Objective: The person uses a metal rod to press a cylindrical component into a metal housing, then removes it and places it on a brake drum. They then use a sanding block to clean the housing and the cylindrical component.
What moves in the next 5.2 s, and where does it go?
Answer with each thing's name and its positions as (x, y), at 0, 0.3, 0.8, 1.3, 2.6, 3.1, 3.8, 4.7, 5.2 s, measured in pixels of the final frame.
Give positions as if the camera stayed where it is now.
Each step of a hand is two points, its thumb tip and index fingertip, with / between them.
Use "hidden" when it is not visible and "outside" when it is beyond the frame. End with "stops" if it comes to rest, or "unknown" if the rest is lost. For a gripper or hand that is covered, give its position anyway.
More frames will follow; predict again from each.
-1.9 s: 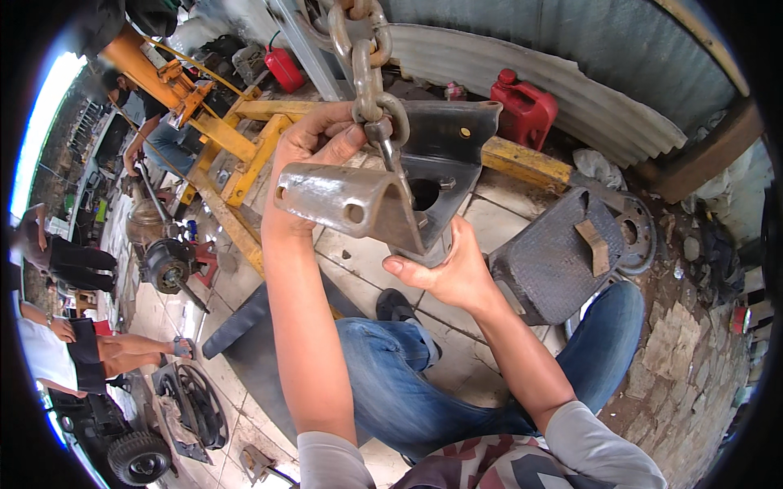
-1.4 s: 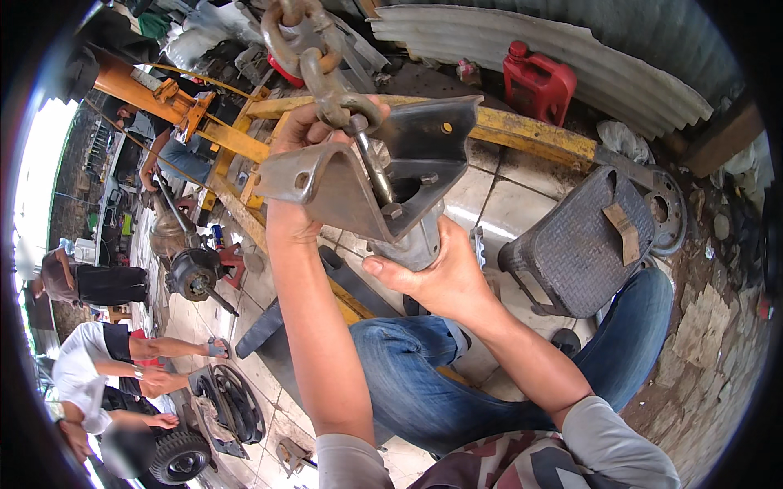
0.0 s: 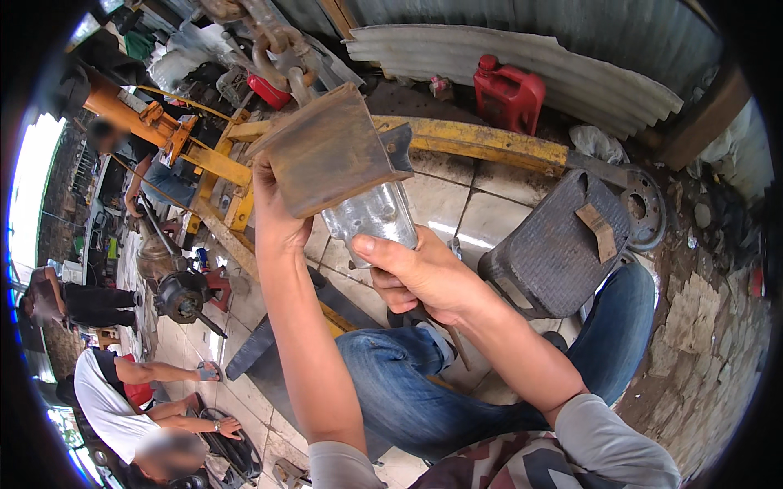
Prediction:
metal shift lever housing with bracket and rod: (361, 196) (356, 195) (357, 195) (355, 194) (383, 182) (386, 187) (419, 259) (372, 228) (254, 249)
heavy metal hoist chain: (284, 55) (292, 54) (295, 54) (311, 59) (335, 62) (336, 66) (351, 58) (320, 5) (255, 5)
left hand: (317, 163)/(290, 135) (327, 159)/(293, 121) (323, 161)/(308, 139) (317, 148)/(304, 127) (317, 129)/(327, 111) (287, 116)/(332, 114) (327, 108)/(329, 77) (255, 98)/(280, 67) (202, 176)/(238, 92)
right hand: (351, 236)/(373, 263) (348, 240)/(377, 260) (346, 232)/(384, 258) (358, 225)/(368, 259) (384, 211)/(373, 227) (385, 221)/(372, 222) (413, 286)/(412, 278) (334, 300)/(353, 235) (227, 321)/(244, 219)

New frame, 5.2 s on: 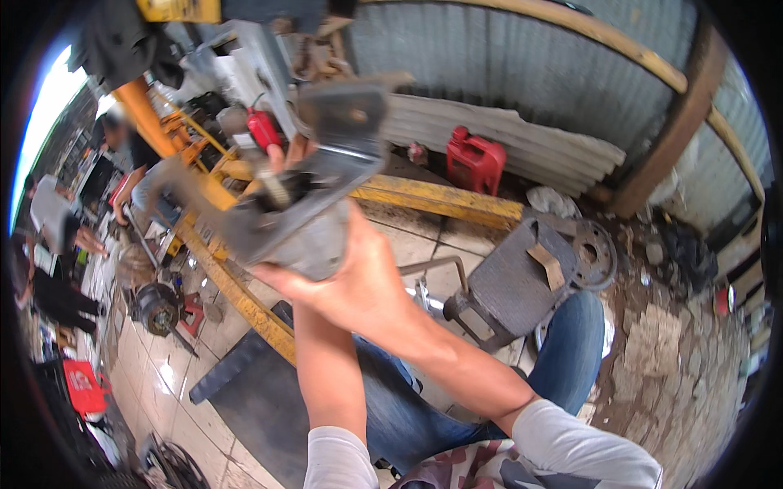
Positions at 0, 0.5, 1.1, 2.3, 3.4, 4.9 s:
metal shift lever housing with bracket and rod: (300, 220) (260, 196) (543, 105) (488, 179) (447, 233) (441, 248)
brown piece of sandpaper: (547, 264) (547, 264) (547, 264) (547, 264) (509, 257) (505, 290)
dark gray plastic stool: (514, 281) (514, 281) (499, 283) (496, 260) stops
heavy metal hoist chain: (321, 61) (347, 120) stops
left hand: (271, 164)/(301, 118) (234, 235)/(280, 161) (531, 343)/(542, 311) (354, 200)/(411, 174) (406, 226)/(408, 232) (406, 240)/(408, 255)
right hand: (264, 271)/(294, 200) (263, 270)/(324, 163) (487, 111)/(519, 88) (471, 210)/(494, 176) (506, 280)/(516, 249) (523, 296)/(509, 291)

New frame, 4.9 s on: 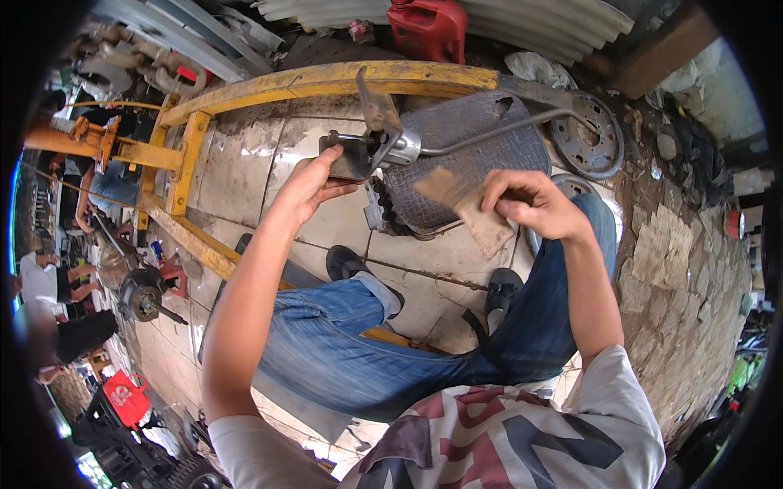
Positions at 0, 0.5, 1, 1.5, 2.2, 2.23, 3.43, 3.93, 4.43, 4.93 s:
metal shift lever housing with bracket and rod: (389, 144) (398, 181) (396, 179) (393, 161) (394, 179) (393, 184) (388, 176) (386, 182) stops
brown piece of sandpaper: (467, 208) (420, 175) (409, 159) (429, 124) (444, 118) (442, 118) (444, 130) (398, 156) (390, 161) (391, 154)
left hand: (338, 145)/(349, 159) (362, 172)/(352, 175) (361, 164)/(362, 164) (355, 169)/(356, 174) (337, 120)/(324, 105) (359, 131)/(343, 107) (337, 186)/(338, 168) (349, 182)/(342, 125) (346, 193)/(335, 139) (332, 201)/(323, 191)
right hand: (499, 211)/(479, 203) (455, 174)/(430, 141) (437, 158)/(411, 143) (439, 146)/(438, 130) (448, 143)/(450, 131) (448, 142)/(451, 131) (434, 150)/(450, 125) (419, 185)/(402, 157) (431, 178)/(402, 157) (429, 172)/(403, 148)

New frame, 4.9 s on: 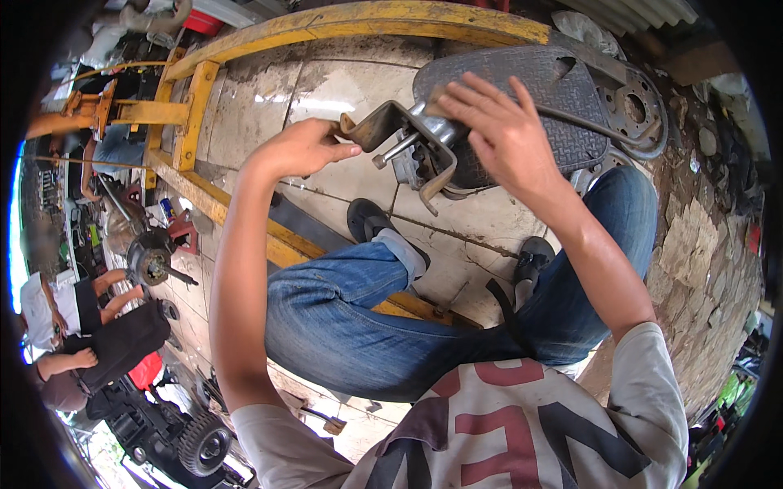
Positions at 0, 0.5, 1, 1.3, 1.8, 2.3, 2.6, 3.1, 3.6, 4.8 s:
left hand: (358, 154)/(347, 141) (367, 147)/(354, 116) (370, 147)/(357, 120) (373, 146)/(363, 120) (375, 144)/(361, 119) (380, 143)/(363, 117) (380, 146)/(359, 116) (377, 146)/(363, 123) (374, 150)/(365, 131) (315, 87)/(302, 52)
right hand: (477, 127)/(449, 96) (477, 119)/(448, 92) (475, 130)/(445, 100) (478, 128)/(443, 103) (477, 142)/(443, 106) (457, 140)/(442, 109) (462, 135)/(445, 108) (464, 128)/(447, 106) (461, 137)/(444, 115) (468, 131)/(447, 113)

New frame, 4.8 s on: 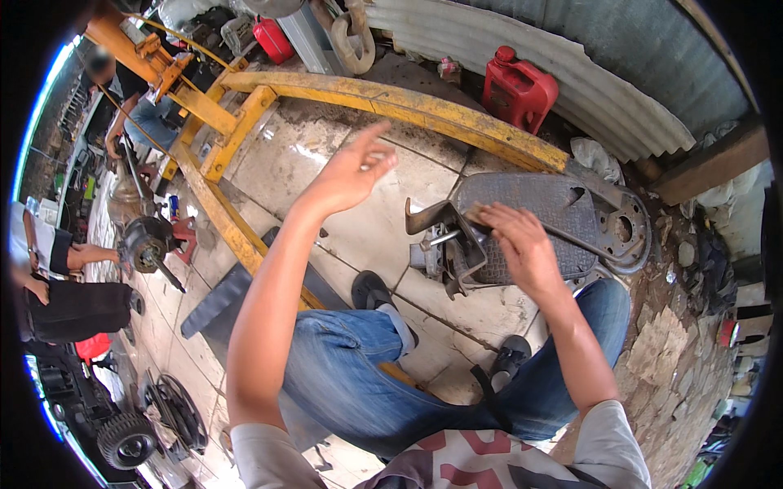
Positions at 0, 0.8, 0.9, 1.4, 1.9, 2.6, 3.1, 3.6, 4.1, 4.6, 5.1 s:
brown piece of sandpaper: (477, 215) (487, 205) (476, 213) (487, 203) (475, 211) (488, 207) (488, 204) (481, 210) (480, 215) (480, 209) (498, 190)
heavy metal hoist chain: (352, 34) (349, 14) (321, 18) (353, 22) stops
left hand: (391, 164)/(387, 128) (329, 72)/(342, 54) (308, 86)/(324, 79) (416, 232)/(418, 193) (413, 231)/(410, 199) (406, 229)/(405, 194) (398, 219)/(383, 214) (413, 261)/(411, 236) (427, 255)/(417, 240) (433, 248)/(429, 222) (436, 256)/(427, 225)
right hand: (496, 236)/(485, 218) (498, 238)/(490, 218) (494, 239)/(486, 219) (498, 236)/(490, 212) (494, 243)/(484, 218) (499, 236)/(495, 214) (495, 240)/(491, 215) (490, 244)/(486, 220) (494, 247)/(487, 225) (492, 242)/(485, 220) (507, 220)/(505, 199)

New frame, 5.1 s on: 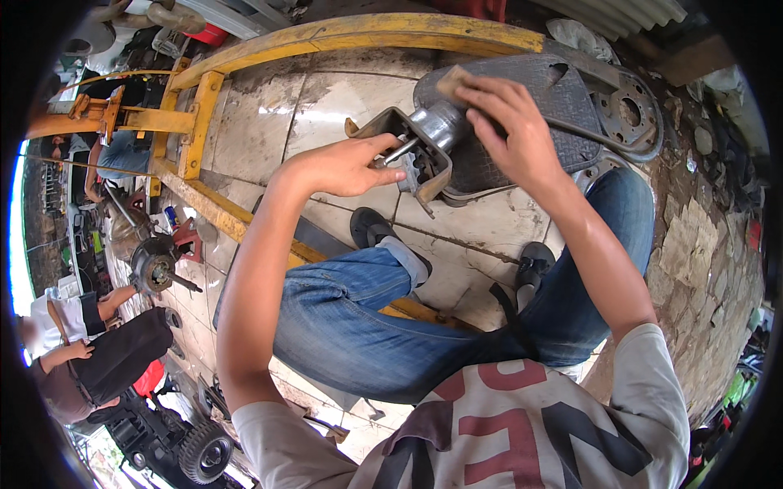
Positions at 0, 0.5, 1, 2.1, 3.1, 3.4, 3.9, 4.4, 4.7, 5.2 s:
metal shift lever housing with bracket and rod: (428, 132) (434, 132) (429, 135) (440, 129) (444, 126) (442, 126) (441, 125) (433, 135) stops
brown piece of sandpaper: (454, 84) (474, 80) (470, 82) (457, 82) (455, 85) (456, 86) (457, 85) (448, 92) (436, 116) (434, 112)
left hand: (406, 177)/(393, 146) (422, 221)/(387, 135) (438, 205)/(402, 140) (408, 148)/(389, 165) (408, 127)/(429, 134) (406, 128)/(428, 136) (409, 128)/(426, 136) (360, 145)/(343, 166) (370, 102)/(360, 84) (399, 138)/(397, 110)
right hand: (476, 117)/(465, 93) (479, 97)/(480, 75) (477, 100)/(476, 80) (478, 103)/(468, 87) (473, 101)/(469, 86) (475, 101)/(472, 85) (477, 99)/(476, 85) (474, 115)/(462, 96) (465, 142)/(446, 123) (459, 137)/(442, 118)

